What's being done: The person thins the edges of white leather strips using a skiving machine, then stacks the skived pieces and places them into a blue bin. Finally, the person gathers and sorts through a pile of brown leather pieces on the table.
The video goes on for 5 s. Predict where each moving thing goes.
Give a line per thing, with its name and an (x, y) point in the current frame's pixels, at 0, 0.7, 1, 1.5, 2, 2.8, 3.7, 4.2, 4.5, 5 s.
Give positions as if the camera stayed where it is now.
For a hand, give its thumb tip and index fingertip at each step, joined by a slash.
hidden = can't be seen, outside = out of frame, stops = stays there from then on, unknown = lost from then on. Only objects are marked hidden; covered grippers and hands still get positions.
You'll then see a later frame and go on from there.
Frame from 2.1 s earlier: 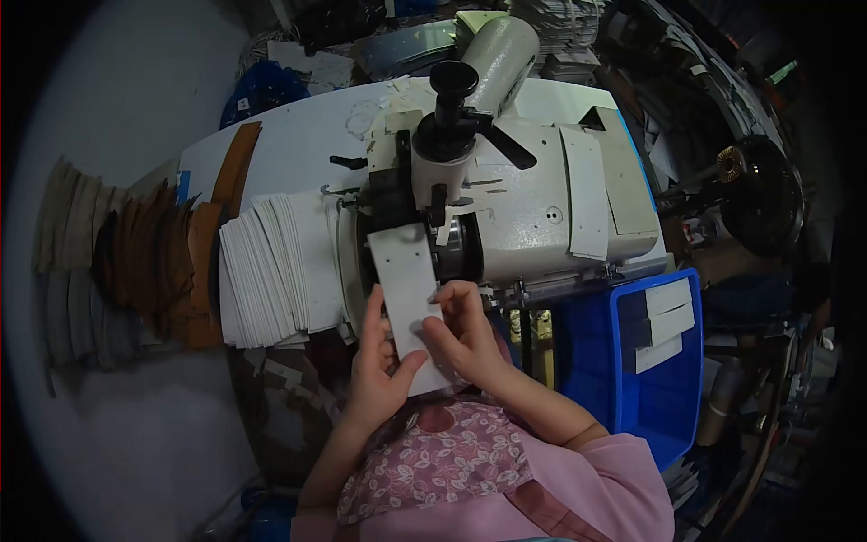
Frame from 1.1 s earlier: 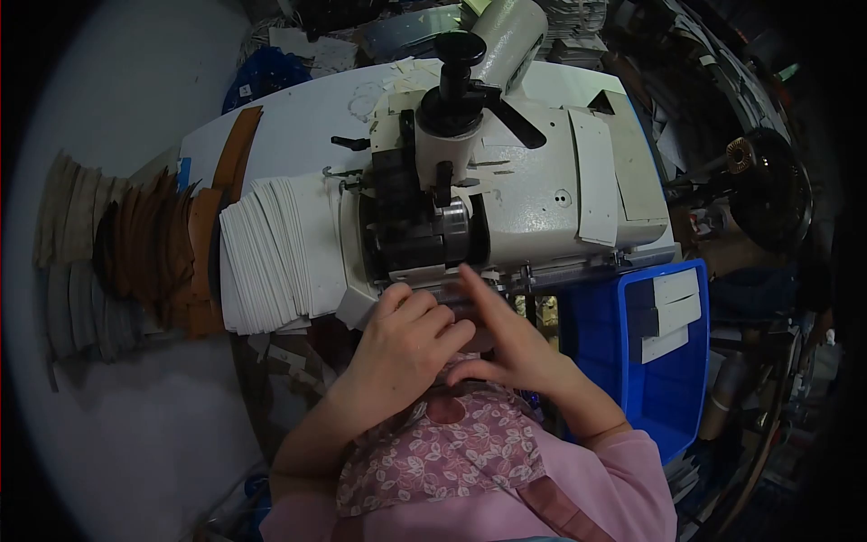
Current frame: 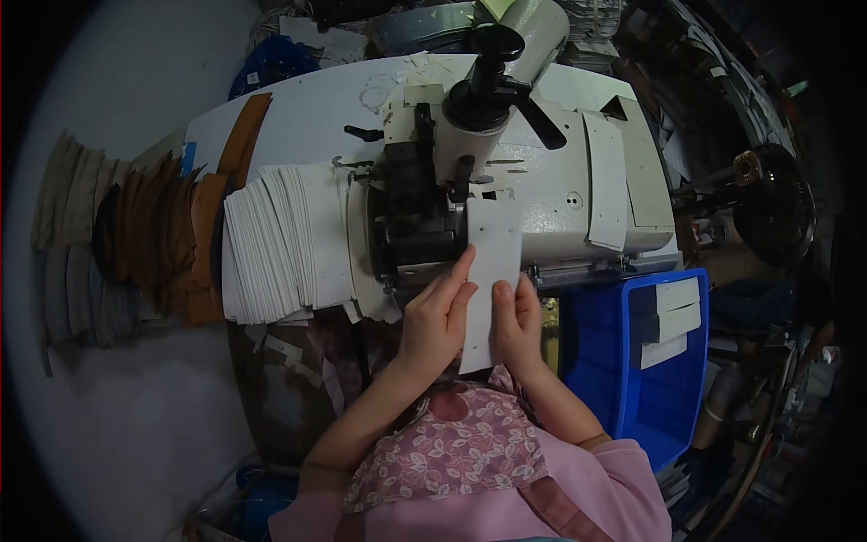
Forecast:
white leather strip: (492, 280) (607, 185) (607, 185) (607, 185) (607, 185) (607, 185) hidden hidden hidden hidden
white leather strip: (328, 236) (333, 240) (417, 297) (444, 286) (445, 313) (430, 291) (601, 204) (604, 184) stops
white leather strip: hidden hidden (325, 237) (325, 237) (325, 237) (325, 237) (320, 232) (426, 298) (428, 293) (447, 289)
left hand: (465, 287)/(468, 248) (341, 283)/(304, 249) (409, 312)/(398, 278) (432, 295)/(426, 262) (469, 330)/(481, 314) (419, 289)/(413, 257) (321, 237)/(287, 212) (411, 316)/(395, 272) (418, 294)/(410, 262) (443, 288)/(441, 255)
right hand: (502, 283)/(490, 283) (515, 265)/(514, 246) (425, 304)/(428, 283) (455, 290)/(456, 274) (502, 330)/(568, 264) (441, 290)/(433, 287) (611, 205)/(603, 205) (433, 301)/(440, 277) (440, 280)/(436, 274) (467, 276)/(460, 268)

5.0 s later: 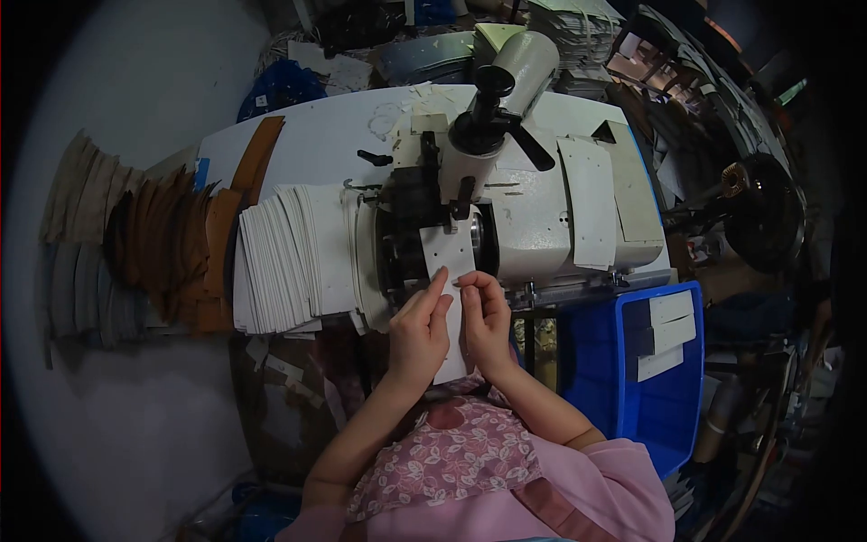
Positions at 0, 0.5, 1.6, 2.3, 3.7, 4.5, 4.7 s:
white leather strip: (450, 299) (480, 295) (432, 303) (512, 279) (591, 211) stops
white leather strip: (335, 249) (335, 249) (335, 249) (335, 249) (476, 298) (417, 302) (425, 317)
left hand: (447, 298)/(445, 268) (472, 294)/(470, 267) (422, 293)/(421, 262) (452, 282)/(455, 257) (469, 303)/(470, 270) (422, 315)/(415, 285) (413, 326)/(408, 295)
right hand: (468, 288)/(461, 281) (494, 290)/(491, 280) (441, 299)/(431, 296) (521, 284)/(508, 280) (495, 292)/(489, 286) (441, 336)/(447, 311) (435, 334)/(460, 300)

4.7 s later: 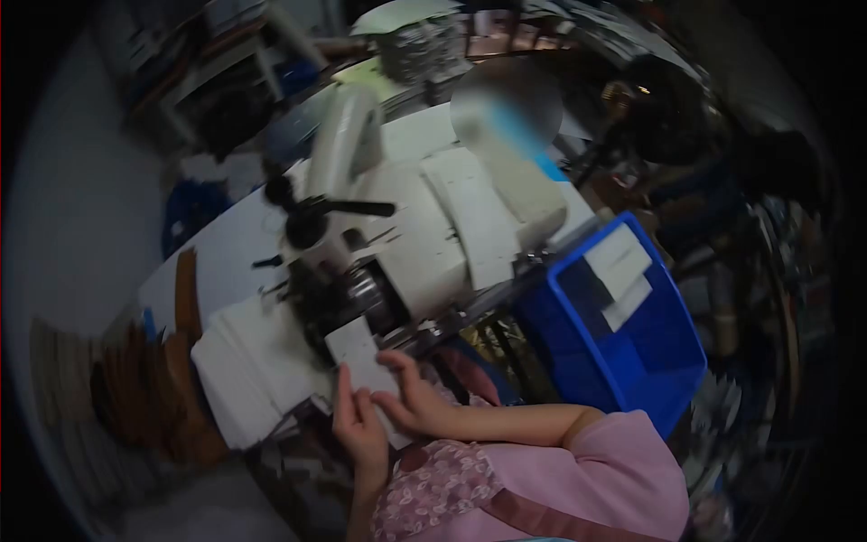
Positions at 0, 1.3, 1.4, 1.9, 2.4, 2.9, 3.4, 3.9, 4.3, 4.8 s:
white leather strip: (370, 378) (466, 228) (466, 218) (466, 218) (466, 218) (466, 218) (466, 218) (466, 218) hidden hidden
white leather strip: (265, 354) (265, 354) (266, 355) (361, 370) (379, 354) (362, 392) (368, 366) (421, 324) (477, 206) (478, 203)
left hand: (358, 392)/(341, 368) (269, 353)/(236, 344) (267, 356)/(237, 350) (363, 392)/(324, 360) (372, 362)/(355, 337) (398, 392)/(397, 367) (355, 373)/(337, 350) (392, 356)/(377, 323) (361, 459)/(351, 445) (367, 479)/(358, 467)
right hand: (377, 392)/(384, 355) (473, 223)/(477, 189) (467, 197)/(479, 156) (372, 373)/(366, 359) (386, 346)/(384, 339) (405, 414)/(382, 357) (374, 364)/(365, 369) (423, 331)/(414, 331) (474, 195)/(481, 175) (448, 220)/(439, 208)

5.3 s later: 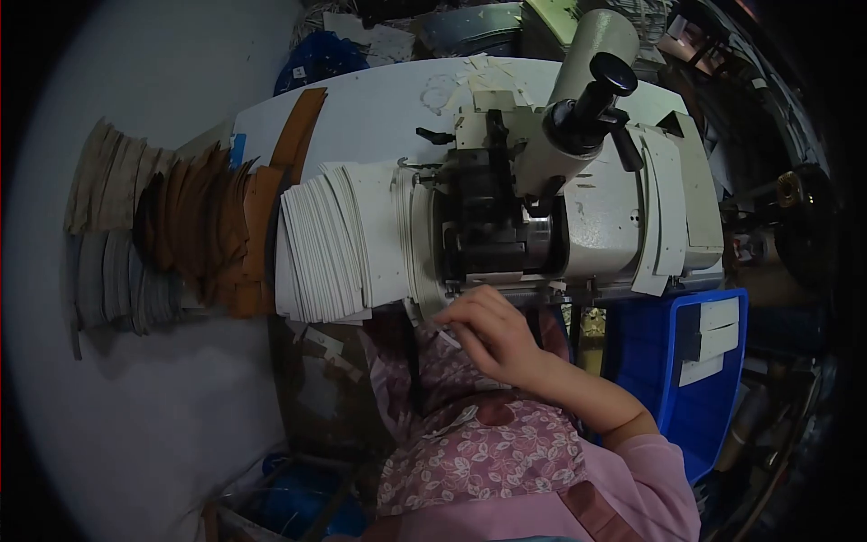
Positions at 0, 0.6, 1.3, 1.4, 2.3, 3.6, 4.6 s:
white leather strip: (383, 233) (383, 233) (383, 233) (383, 233) (383, 233) (378, 238) (497, 302)
left hand: (397, 420)/(395, 405) (396, 411)/(396, 399) (394, 412)/(395, 401) (393, 412)/(395, 402) (402, 379)/(404, 371) (323, 288)/(331, 269) (490, 313)/(473, 274)
right hand: (458, 328)/(444, 317) (412, 297)/(398, 290) (399, 292)/(385, 280) (399, 292)/(384, 280) (410, 298)/(401, 287) (367, 248)/(403, 192) (502, 307)/(495, 301)

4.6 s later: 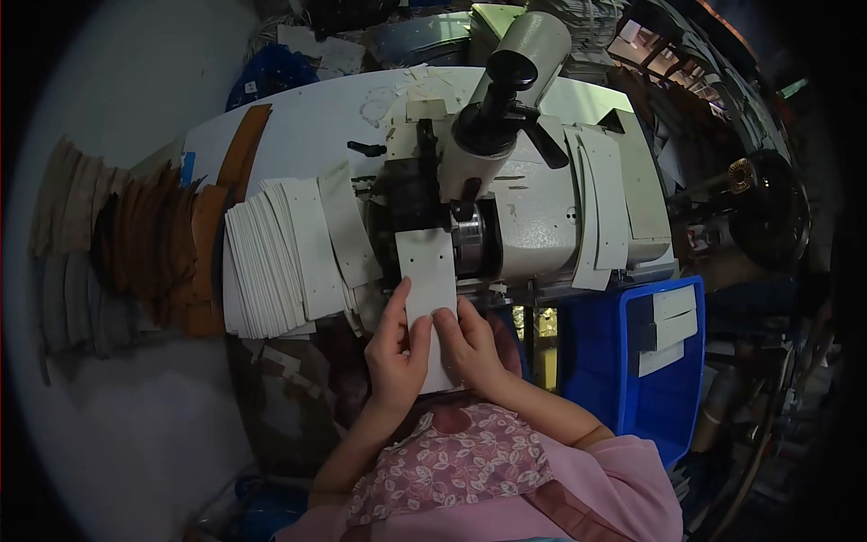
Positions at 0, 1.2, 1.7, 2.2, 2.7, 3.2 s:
white leather strip: (432, 308) (498, 327) (431, 310) (432, 307) (493, 297) (569, 302)
left hand: (425, 319)/(404, 281) (497, 326)/(489, 299) (425, 327)/(407, 284) (422, 313)/(416, 280) (482, 315)/(479, 274) (357, 239)/(324, 214)
right hand: (439, 313)/(433, 308) (506, 315)/(577, 268) (436, 334)/(432, 319) (441, 303)/(427, 296) (502, 299)/(488, 290) (556, 307)/(565, 319)

